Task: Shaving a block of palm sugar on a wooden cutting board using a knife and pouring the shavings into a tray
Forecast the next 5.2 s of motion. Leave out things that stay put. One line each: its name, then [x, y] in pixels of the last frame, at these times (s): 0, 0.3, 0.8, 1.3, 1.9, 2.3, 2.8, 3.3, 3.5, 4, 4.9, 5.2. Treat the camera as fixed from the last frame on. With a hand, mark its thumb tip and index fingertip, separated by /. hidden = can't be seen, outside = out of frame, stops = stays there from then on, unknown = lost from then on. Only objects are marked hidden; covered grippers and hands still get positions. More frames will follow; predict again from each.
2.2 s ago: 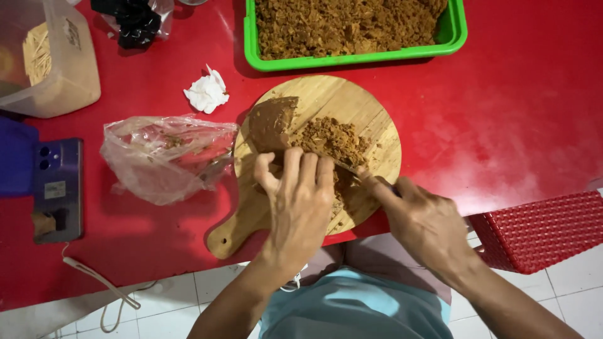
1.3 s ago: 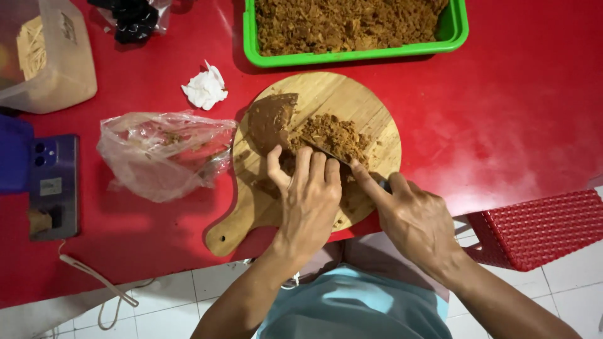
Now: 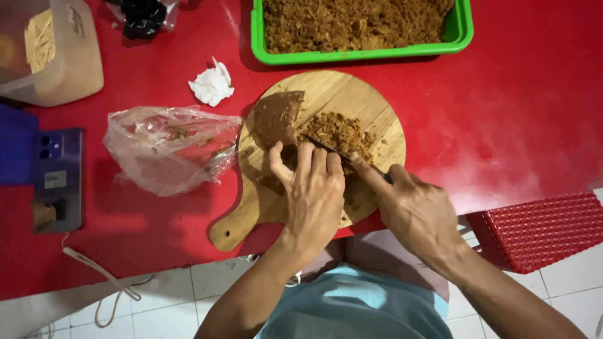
black-handled knife: [349, 162] [349, 165] [351, 168] [352, 169] [348, 166] [350, 165] [348, 164] [348, 166] [345, 165] [344, 165] [362, 154] [358, 148]
left hand: [323, 173]/[335, 178] [327, 170]/[336, 175] [325, 170]/[334, 176] [321, 176]/[333, 172] [324, 167]/[333, 174] [322, 173]/[334, 175] [323, 167]/[332, 172] [326, 171]/[334, 172] [326, 169]/[332, 172] [320, 172]/[333, 174] [320, 162]/[334, 165] [323, 156]/[337, 146]
right hand: [393, 194]/[359, 156] [400, 208]/[360, 165] [399, 204]/[362, 168] [401, 203]/[364, 170] [395, 207]/[360, 167] [400, 202]/[361, 166] [393, 199]/[359, 163] [393, 198]/[360, 166] [385, 201]/[356, 162] [391, 204]/[357, 161] [398, 183]/[377, 154] [391, 182]/[369, 148]

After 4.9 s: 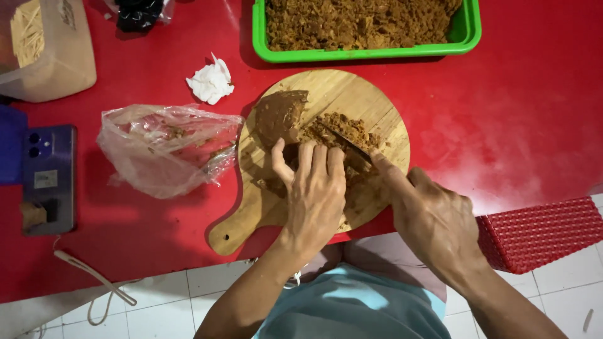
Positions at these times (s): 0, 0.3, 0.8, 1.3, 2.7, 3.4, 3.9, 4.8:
black-handled knife: [366, 156] [362, 150] [367, 142] [364, 146] [359, 181] [376, 166] [366, 162] [365, 159]
smaller chunk of palm sugar: [311, 164] [309, 160] [300, 167] [290, 171] [321, 181] [327, 180] [326, 176] [326, 174]
left hand: [323, 165]/[338, 169] [327, 159]/[342, 149] [313, 182]/[331, 151] [304, 159]/[314, 159] [344, 194]/[325, 166] [344, 193]/[327, 169] [342, 191]/[327, 164] [343, 189]/[332, 167]
right hand: [402, 186]/[381, 156] [395, 185]/[373, 150] [409, 169]/[380, 141] [400, 176]/[377, 142] [410, 216]/[374, 183] [404, 191]/[389, 165] [402, 190]/[378, 164] [398, 186]/[376, 160]

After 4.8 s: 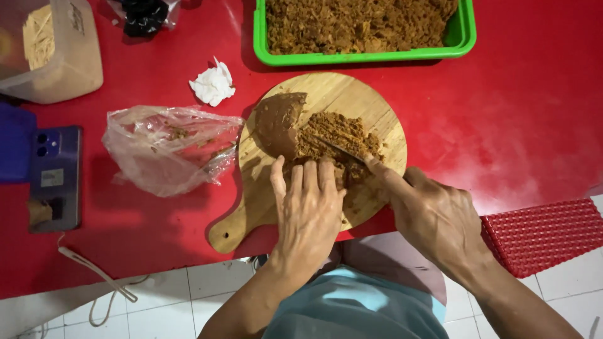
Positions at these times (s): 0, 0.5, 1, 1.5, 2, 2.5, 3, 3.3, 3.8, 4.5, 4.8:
black-handled knife: [362, 160] [353, 164] [357, 158] [358, 162] [357, 155] [358, 164] [350, 164] [352, 171] [355, 173] [352, 165] [352, 174]
left hand: [341, 189]/[330, 167] [342, 190]/[327, 166] [344, 193]/[325, 168] [343, 196]/[313, 164] [344, 197]/[321, 166] [340, 196]/[318, 167] [338, 194]/[322, 177] [337, 191]/[326, 181] [329, 193]/[321, 178] [337, 192]/[325, 185] [324, 188]/[322, 178]
right hand: [394, 186]/[373, 161] [385, 191]/[365, 163] [390, 187]/[367, 156] [397, 188]/[368, 160] [390, 184]/[367, 153] [398, 190]/[368, 160] [385, 188]/[360, 162] [396, 204]/[361, 171] [402, 203]/[367, 175] [392, 188]/[361, 162] [402, 203]/[363, 175]

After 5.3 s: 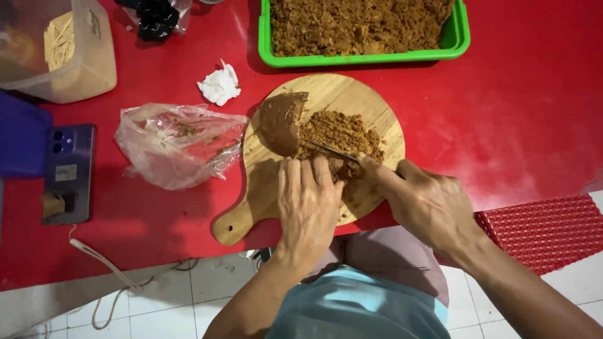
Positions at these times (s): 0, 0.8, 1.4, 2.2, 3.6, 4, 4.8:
left hand: [338, 184]/[322, 163] [323, 173]/[328, 169] [327, 174]/[328, 167] [338, 185]/[327, 168] [333, 174]/[326, 169] [324, 171]/[325, 170] [337, 178]/[324, 174]
right hand: [390, 186]/[364, 164] [401, 193]/[366, 166] [391, 180]/[365, 156] [389, 182]/[362, 164] [392, 179]/[363, 152] [396, 181]/[369, 150] [396, 185]/[363, 155]

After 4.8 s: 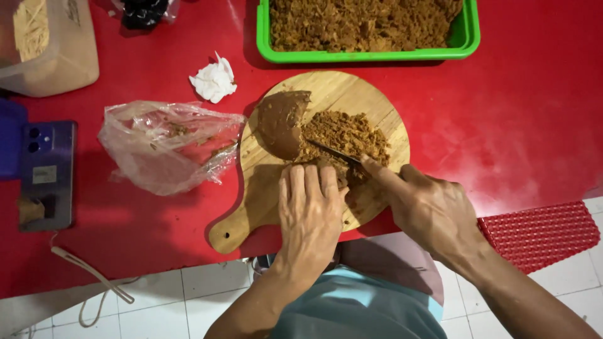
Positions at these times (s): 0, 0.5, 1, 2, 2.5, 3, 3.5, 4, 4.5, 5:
black-handled knife: [358, 163] [371, 153] [378, 143] [369, 145] [353, 172] [354, 162] [353, 172] [358, 166] [358, 167] [354, 167]
left hand: [341, 184]/[328, 181] [340, 183]/[328, 183] [337, 188]/[326, 176] [342, 188]/[324, 168] [335, 188]/[327, 166] [341, 196]/[329, 165] [338, 193]/[325, 163] [343, 196]/[327, 176] [346, 201]/[329, 178] [343, 190]/[338, 172]
right hand: [401, 191]/[367, 159] [407, 176]/[381, 153] [409, 165]/[390, 143] [412, 176]/[380, 146] [396, 205]/[364, 170] [392, 189]/[365, 159] [398, 202]/[365, 167] [398, 189]/[369, 171] [394, 188]/[373, 174] [398, 192]/[363, 164]

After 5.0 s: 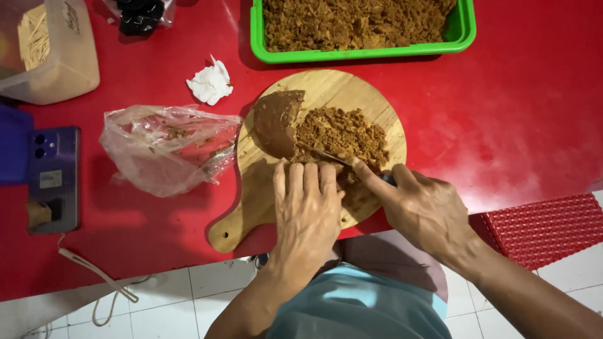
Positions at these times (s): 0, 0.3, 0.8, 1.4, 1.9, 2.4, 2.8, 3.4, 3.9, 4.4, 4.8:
black-handled knife: [350, 165] [353, 164] [348, 170] [355, 172] [349, 166] [363, 173] [358, 173] [357, 164] [353, 157] [352, 163] [354, 157]
left hand: [339, 188]/[332, 171] [338, 190]/[327, 172] [320, 184]/[327, 177] [330, 184]/[322, 176] [342, 190]/[327, 177] [336, 192]/[330, 165] [335, 189]/[329, 169] [341, 190]/[328, 168] [344, 182]/[332, 171] [323, 175]/[330, 170] [339, 187]/[330, 174]
right hand: [395, 189]/[359, 161] [400, 196]/[364, 164] [403, 196]/[359, 169] [401, 202]/[371, 184] [391, 189]/[360, 169] [415, 199]/[376, 173] [406, 205]/[367, 170] [403, 193]/[368, 164] [393, 183]/[363, 155] [408, 192]/[361, 164] [400, 188]/[363, 153]

